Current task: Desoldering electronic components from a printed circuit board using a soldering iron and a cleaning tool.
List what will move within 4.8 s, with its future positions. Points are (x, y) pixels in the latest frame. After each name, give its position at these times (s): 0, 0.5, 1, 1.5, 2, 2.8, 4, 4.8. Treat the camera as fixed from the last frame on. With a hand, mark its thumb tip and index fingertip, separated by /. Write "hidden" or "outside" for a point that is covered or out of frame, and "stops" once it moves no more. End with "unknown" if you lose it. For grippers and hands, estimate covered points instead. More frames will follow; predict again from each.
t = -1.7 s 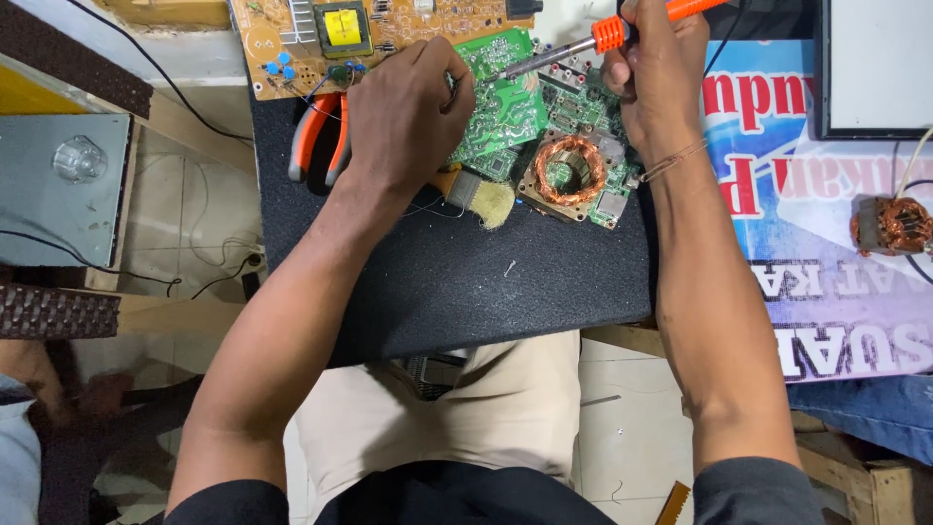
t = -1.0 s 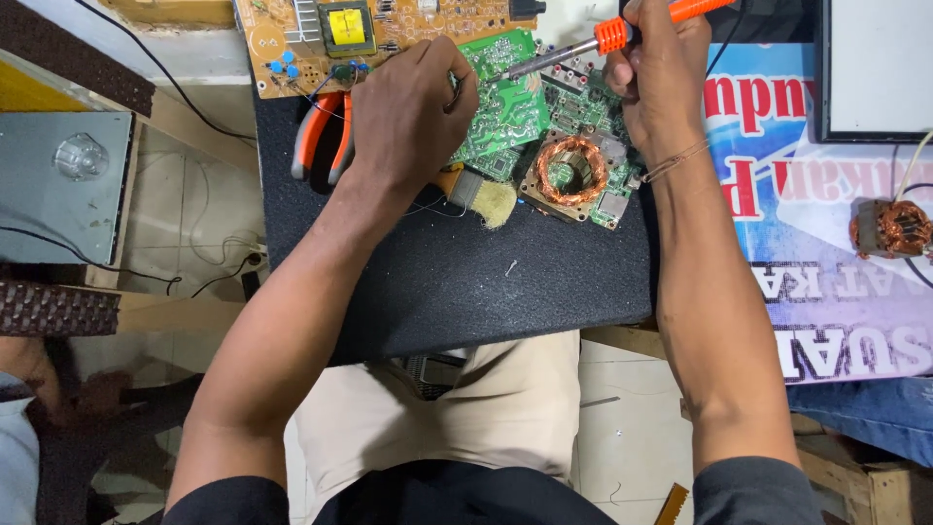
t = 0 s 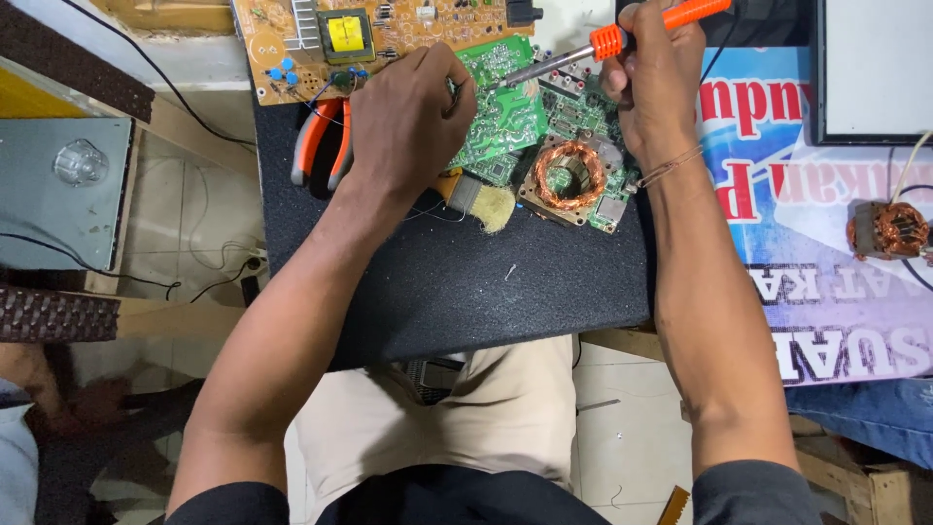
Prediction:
orange-handled soldering iron: (606, 42) (608, 40) (624, 30) (623, 33) (628, 28) (637, 21) outside outside
green circuit board: (483, 104) (480, 106) (475, 107) (471, 110) (472, 109) (464, 112) stops
left hand: (459, 75)/(450, 91) (457, 73)/(449, 90) (452, 69)/(452, 66) (444, 59)/(438, 79) (454, 104)/(421, 95) (393, 72)/(389, 44) (431, 104)/(388, 72) (429, 105)/(390, 67)
right hand: (629, 8)/(632, 41) (631, 5)/(642, 32) (647, 0)/(657, 24) (644, 1)/(656, 29) outside/(649, 17) outside/(668, 21) outside outside/(610, 14)

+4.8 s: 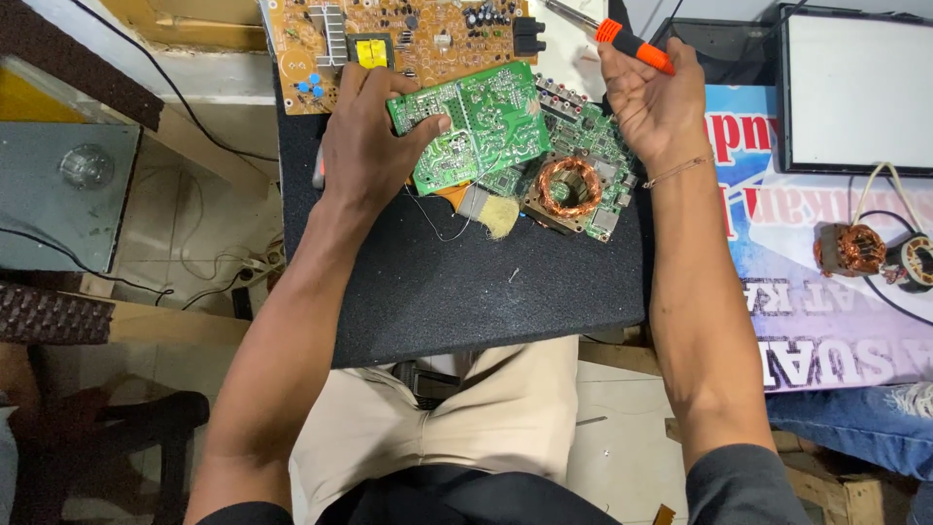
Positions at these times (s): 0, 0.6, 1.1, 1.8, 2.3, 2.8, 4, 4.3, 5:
orange-handled soldering iron: (608, 32) (611, 32) (596, 42) (593, 46) (576, 31) stops
green circuit board: (471, 128) (470, 128) (471, 130) (469, 128) (467, 130) (487, 133) (519, 87) stops
orange-handled brush: (464, 197) (464, 197) (464, 197) (464, 197) (464, 197) (464, 197) (464, 197) (458, 198) (461, 76)
left hand: (445, 120)/(412, 85) (444, 121)/(413, 88) (445, 122)/(415, 88) (444, 122)/(413, 89) (441, 123)/(412, 87) (460, 106)/(440, 92) (432, 170)/(415, 191) (422, 197)/(442, 179) (453, 91)/(442, 84)
right hand: (673, 40)/(607, 49) (684, 33)/(626, 38) (655, 51)/(616, 51) (647, 61)/(609, 64) (691, 35)/(673, 37) (522, 99)/(523, 65) (605, 37)/(577, 38) (592, 48)/(575, 35) (595, 43)/(575, 29)

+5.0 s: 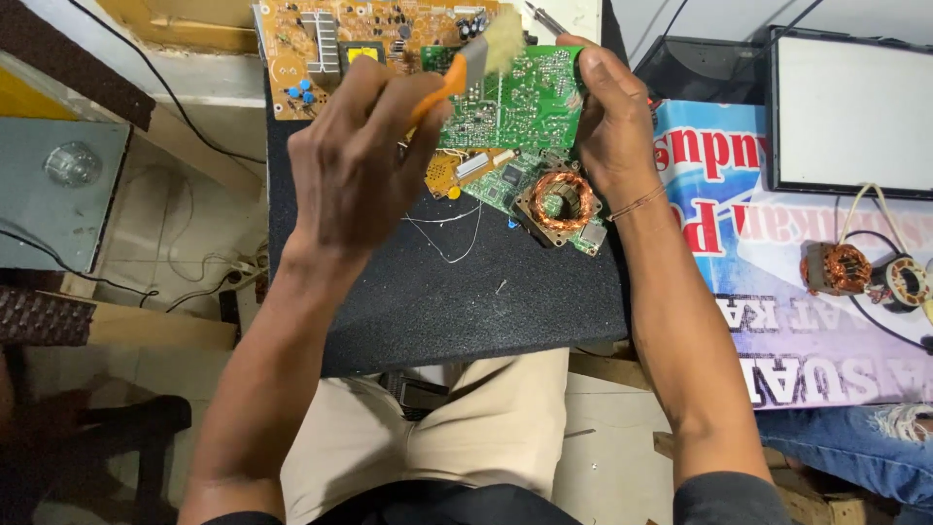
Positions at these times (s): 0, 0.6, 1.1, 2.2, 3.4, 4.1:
orange-handled brush: (449, 86) (477, 156) (451, 93) (477, 115) (449, 111) (428, 101)
left hand: (439, 101)/(429, 93) (472, 174)/(462, 157) (437, 110)/(427, 111) (466, 126)/(448, 101) (444, 115)/(439, 119) (425, 110)/(425, 114)
right hand: (584, 58)/(565, 43) (582, 56)/(561, 39) (567, 69)/(556, 41) (576, 65)/(567, 39) (563, 63)/(553, 38) (563, 62)/(553, 39)

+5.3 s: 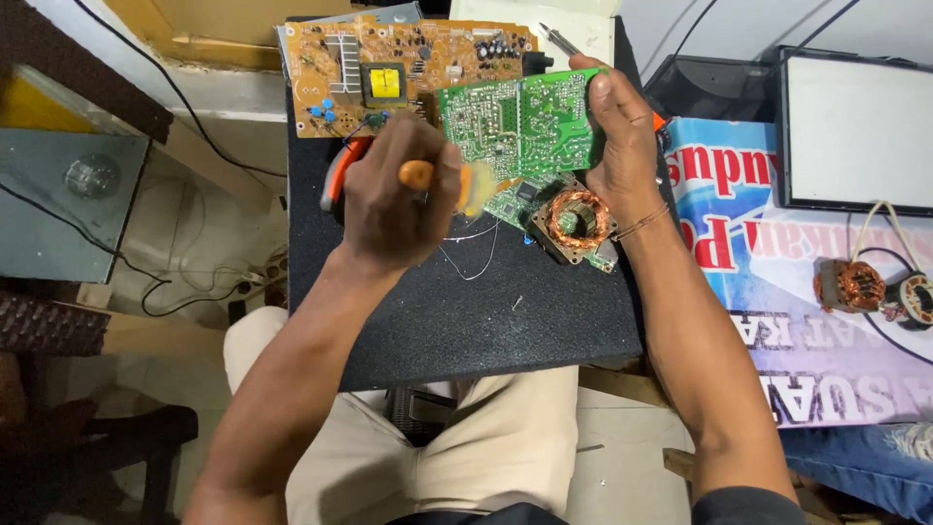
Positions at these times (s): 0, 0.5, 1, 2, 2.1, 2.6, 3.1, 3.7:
orange-handled brush: (452, 181) (448, 127) (439, 129) (437, 139) (440, 120) (432, 151) (446, 123) (440, 140)
left hand: (449, 151)/(438, 170) (460, 134)/(451, 137) (444, 128)/(441, 138) (445, 130)/(440, 137) (447, 129)/(447, 126) (441, 127)/(427, 147) (454, 129)/(446, 127) (456, 130)/(443, 139)

